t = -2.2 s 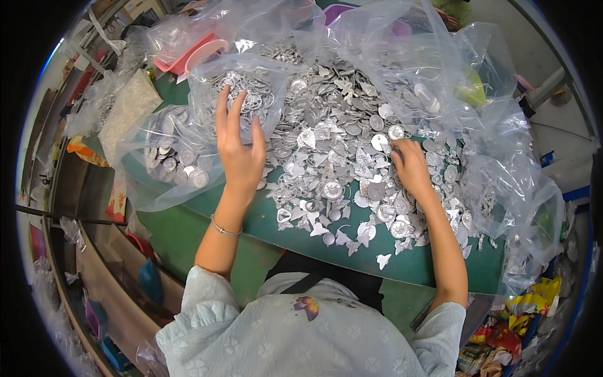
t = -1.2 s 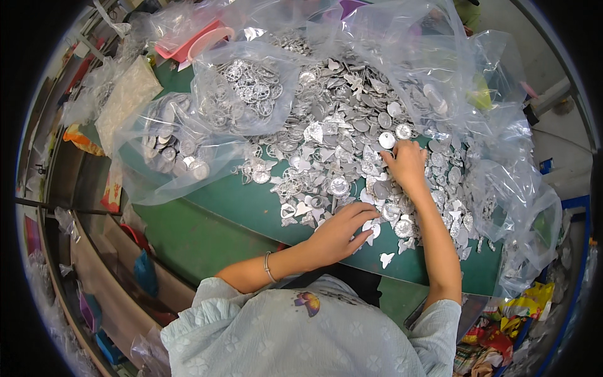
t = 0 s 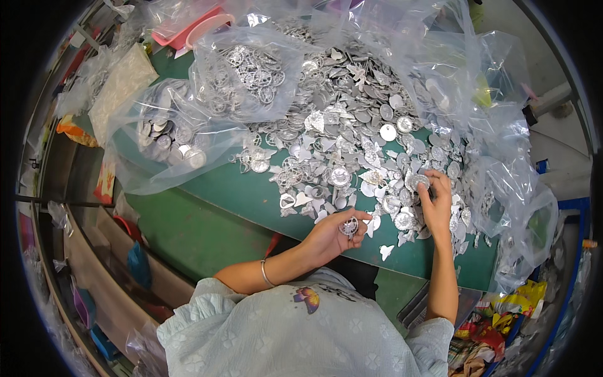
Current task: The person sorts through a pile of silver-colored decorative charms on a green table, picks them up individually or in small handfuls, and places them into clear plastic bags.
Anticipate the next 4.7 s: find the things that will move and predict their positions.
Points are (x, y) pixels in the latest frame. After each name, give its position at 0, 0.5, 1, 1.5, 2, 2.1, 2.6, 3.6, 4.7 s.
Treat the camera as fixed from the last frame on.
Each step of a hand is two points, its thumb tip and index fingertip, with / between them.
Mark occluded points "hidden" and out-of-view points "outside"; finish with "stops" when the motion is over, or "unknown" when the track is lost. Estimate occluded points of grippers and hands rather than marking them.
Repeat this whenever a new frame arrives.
handful of openwork silver charms: (350, 227) (350, 232) (350, 230) (356, 226) (361, 231) (361, 229) (377, 242) (371, 244) (360, 232)
round silver charm: hidden hidden hidden hidden hidden hidden (405, 237) (402, 244) (446, 103)
left hand: (352, 210)/(369, 219) (356, 215)/(372, 219) (357, 214)/(374, 214) (369, 228)/(378, 215) (367, 230)/(378, 219) (365, 235)/(377, 217) (375, 239)/(390, 224) (374, 251)/(385, 232) (366, 241)/(375, 222)
right hand: (421, 186)/(425, 182) (391, 192)/(396, 185) (402, 204)/(407, 202) (401, 206)/(418, 186) (445, 182)/(450, 179) (450, 186)/(451, 184) (396, 237)/(400, 228) (395, 245)/(394, 235) (442, 122)/(442, 109)

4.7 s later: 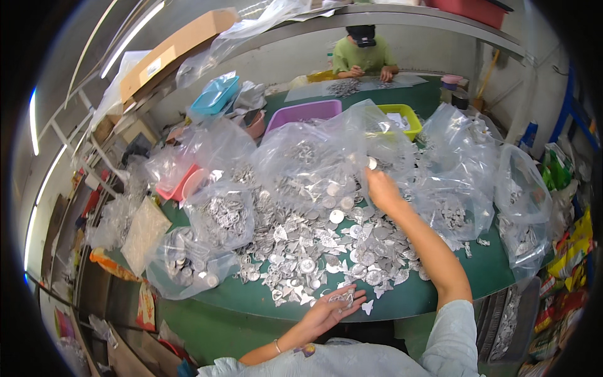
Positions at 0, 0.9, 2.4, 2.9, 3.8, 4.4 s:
left hand: (349, 304)/(357, 287) (338, 304)/(347, 288) (352, 300)/(363, 280) (336, 293)/(345, 277) (339, 288)/(360, 282) (346, 287)/(367, 282)
right hand: (377, 181)/(372, 170) (357, 253)/(347, 242) (409, 245)/(400, 239) (371, 284)/(360, 269) (381, 223)/(382, 218) (378, 219)/(385, 209)

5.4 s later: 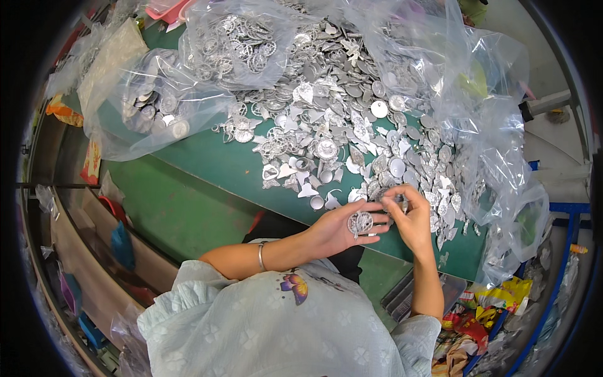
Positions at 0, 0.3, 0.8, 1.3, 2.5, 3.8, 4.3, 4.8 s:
handful of openwork silver charms: (359, 223) (346, 235) (343, 233) (323, 228) (269, 202) hidden hidden hidden
bunch of silver ring charms: hidden hidden hidden hidden (329, 145) (336, 134) (336, 129) (336, 125)
left hand: (362, 202)/(380, 209) (362, 215)/(372, 226) (358, 214)/(368, 228) (340, 205)/(352, 208) (269, 177)/(279, 168) (283, 150)/(280, 138) (281, 145)/(278, 124) (278, 138)/(275, 127)
right hand: (393, 194)/(395, 190) (383, 198)/(378, 190) (412, 187)/(415, 179) (361, 150)/(362, 135) (340, 117)/(325, 132) (338, 109)/(326, 116) (301, 141)/(298, 130) (337, 106)/(331, 107)

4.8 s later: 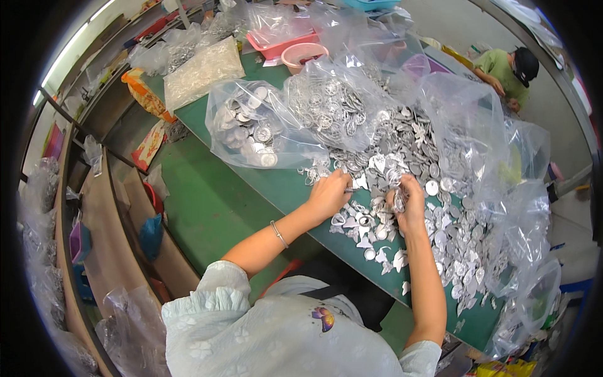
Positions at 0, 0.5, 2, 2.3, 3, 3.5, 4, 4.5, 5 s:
bunch of silver ring charms: (398, 194) (387, 172) hidden hidden hidden hidden hidden hidden hidden
left hand: (348, 195)/(347, 184) (383, 180)/(379, 167) (403, 210)/(410, 196) (396, 188)/(404, 179) (414, 219)/(416, 213) (407, 226)/(406, 220) stops
right hand: (402, 179)/(397, 179) (396, 177)/(397, 174) (387, 186)/(383, 174) (400, 232)/(409, 219) (388, 254)/(406, 227) (430, 226)/(441, 215) (416, 232)/(429, 216) (413, 235)/(424, 217) (411, 235)/(424, 215)

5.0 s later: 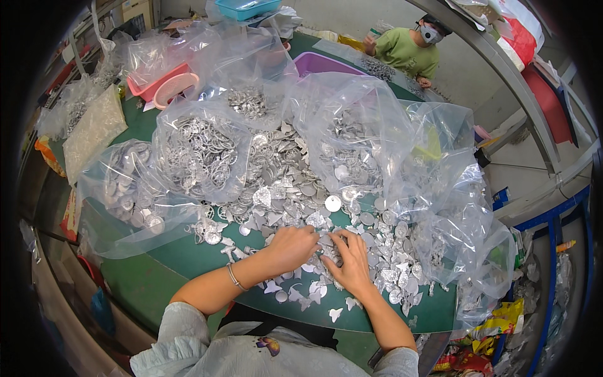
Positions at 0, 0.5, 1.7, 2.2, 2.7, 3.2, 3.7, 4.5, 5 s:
left hand: (319, 248)/(310, 244) (319, 248)/(310, 244) (312, 253)/(309, 241) (318, 246)/(313, 242) (323, 236)/(321, 234) (322, 240)/(320, 237) (324, 243)/(321, 242) (326, 240)/(326, 237) (328, 242)/(328, 237)
right hand: (325, 258)/(332, 235) (323, 262)/(331, 235) (332, 258)/(340, 234) (352, 251)/(353, 234) (353, 250)/(353, 234) (347, 255)/(346, 250) (363, 242)/(362, 236) (322, 266)/(323, 258) (328, 260)/(325, 262)

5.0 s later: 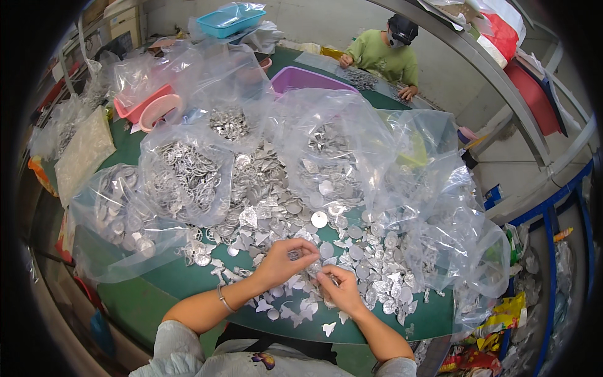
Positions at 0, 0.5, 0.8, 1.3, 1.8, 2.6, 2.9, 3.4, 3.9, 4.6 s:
silver leaf-shaped charm: hidden (320, 268) (322, 266) (319, 266) (320, 266) (322, 265) (326, 264) (327, 263) (325, 266) (378, 260)
left hand: (316, 258)/(316, 254) (316, 261)/(314, 260) (317, 260)/(312, 265) (315, 255)/(308, 268) (315, 255)/(308, 267) (317, 254)/(302, 275) (317, 255)/(307, 272) (318, 263)/(316, 263) (319, 262)/(310, 269) (319, 268)/(305, 271)
right hand: (317, 276)/(315, 278) (325, 270)/(320, 274) (329, 267)/(324, 272) (328, 269)/(323, 275) (329, 267)/(326, 281) (334, 265)/(330, 280) (337, 262)/(329, 277) (340, 259)/(329, 273) (331, 264)/(324, 279) (383, 266)/(383, 257)

